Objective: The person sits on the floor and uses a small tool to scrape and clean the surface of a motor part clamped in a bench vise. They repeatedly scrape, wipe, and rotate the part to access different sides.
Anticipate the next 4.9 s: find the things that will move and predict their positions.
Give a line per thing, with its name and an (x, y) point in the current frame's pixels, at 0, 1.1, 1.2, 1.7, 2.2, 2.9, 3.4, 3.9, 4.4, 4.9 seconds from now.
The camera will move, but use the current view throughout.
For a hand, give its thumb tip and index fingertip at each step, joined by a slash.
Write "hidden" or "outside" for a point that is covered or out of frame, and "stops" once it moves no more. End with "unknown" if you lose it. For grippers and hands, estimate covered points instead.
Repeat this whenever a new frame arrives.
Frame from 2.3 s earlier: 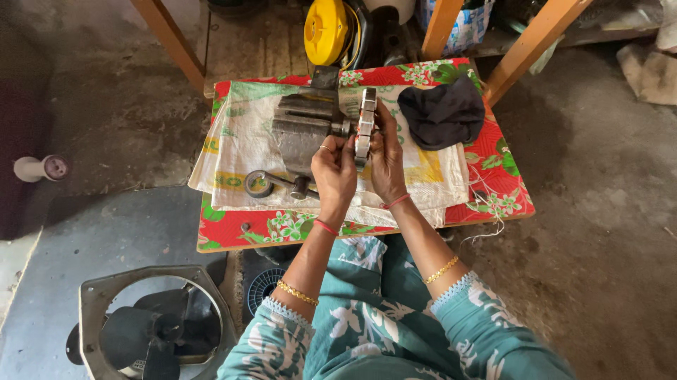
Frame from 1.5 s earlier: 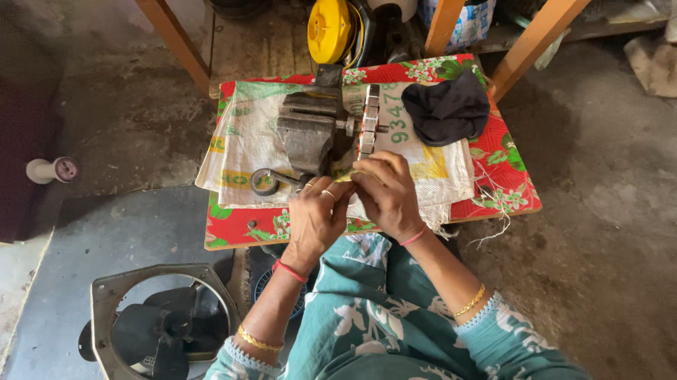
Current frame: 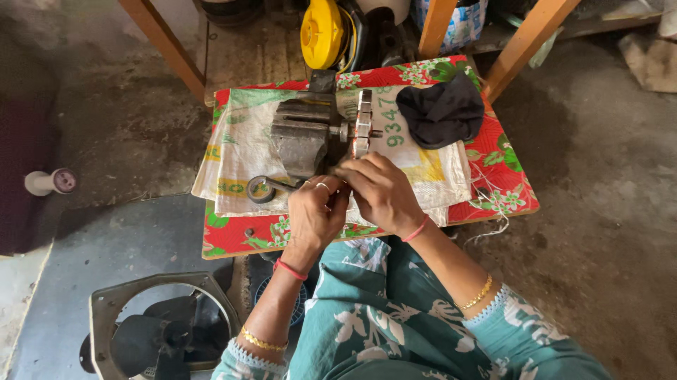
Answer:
thin copper wire: (343, 171) (354, 139) (353, 139) (344, 155) (349, 177) (349, 144) (343, 170) (355, 156) (352, 148) (348, 143)
left hand: (344, 188)/(342, 186) (346, 138)/(343, 145) (342, 140)/(336, 150) (326, 166)/(321, 176) (343, 184)/(334, 189) (334, 143)/(326, 156) (342, 195)/(336, 198) (350, 159)/(340, 167) (351, 149)/(340, 160) (338, 144)/(330, 156)
right hand: (353, 187)/(341, 168) (374, 139)/(380, 136) (376, 140)/(381, 136) (380, 137)/(384, 128) (361, 179)/(366, 173) (372, 138)/(378, 137) (354, 195)/(340, 178) (373, 160)/(376, 158) (380, 149)/(382, 151) (378, 134)/(373, 136)

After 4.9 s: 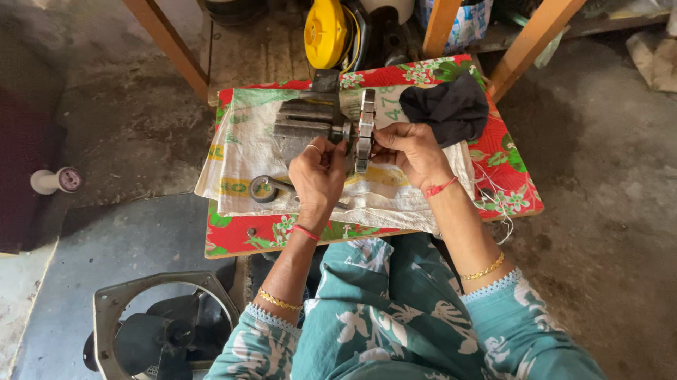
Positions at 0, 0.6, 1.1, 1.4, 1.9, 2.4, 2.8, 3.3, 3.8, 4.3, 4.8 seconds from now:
thin copper wire: (351, 142) (347, 157) (355, 175) (364, 170) (358, 137) (352, 136) (348, 142) (350, 153) hidden hidden hidden
left hand: (341, 144)/(333, 156) (332, 174)/(325, 187) (351, 177)/(337, 183) (360, 173)/(347, 180) (356, 139)/(345, 152) (335, 142)/(327, 148) (332, 142)/(324, 148) (334, 172)/(331, 184) (357, 159)/(337, 126) (368, 153)/(357, 136) (367, 156)/(356, 138)
right hand: (381, 134)/(377, 136) (384, 149)/(386, 141) (362, 177)/(370, 172) (376, 169)/(381, 164) (376, 141)/(386, 139) (379, 133)/(386, 131) (358, 149)/(369, 114) (356, 152)/(373, 116) (376, 144)/(378, 136) (378, 149)/(377, 145) (381, 156)/(383, 152)

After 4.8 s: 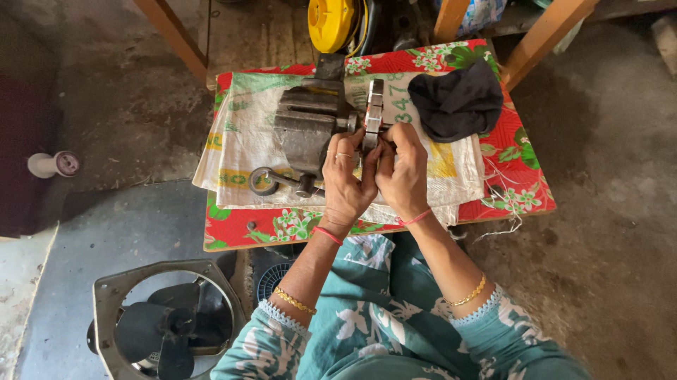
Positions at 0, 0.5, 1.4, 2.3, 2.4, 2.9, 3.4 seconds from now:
left hand: (371, 149)/(361, 129) (372, 150)/(361, 132) (375, 149)/(363, 132) (372, 146)/(361, 132) (371, 145)/(360, 130) (375, 145)/(362, 130) (371, 154)/(358, 116)
right hand: (387, 148)/(389, 145) (388, 150)/(389, 146) (391, 141)/(388, 140) (385, 139)/(383, 139) (386, 138)/(383, 138) (383, 137)/(382, 138) (382, 123)/(386, 132)

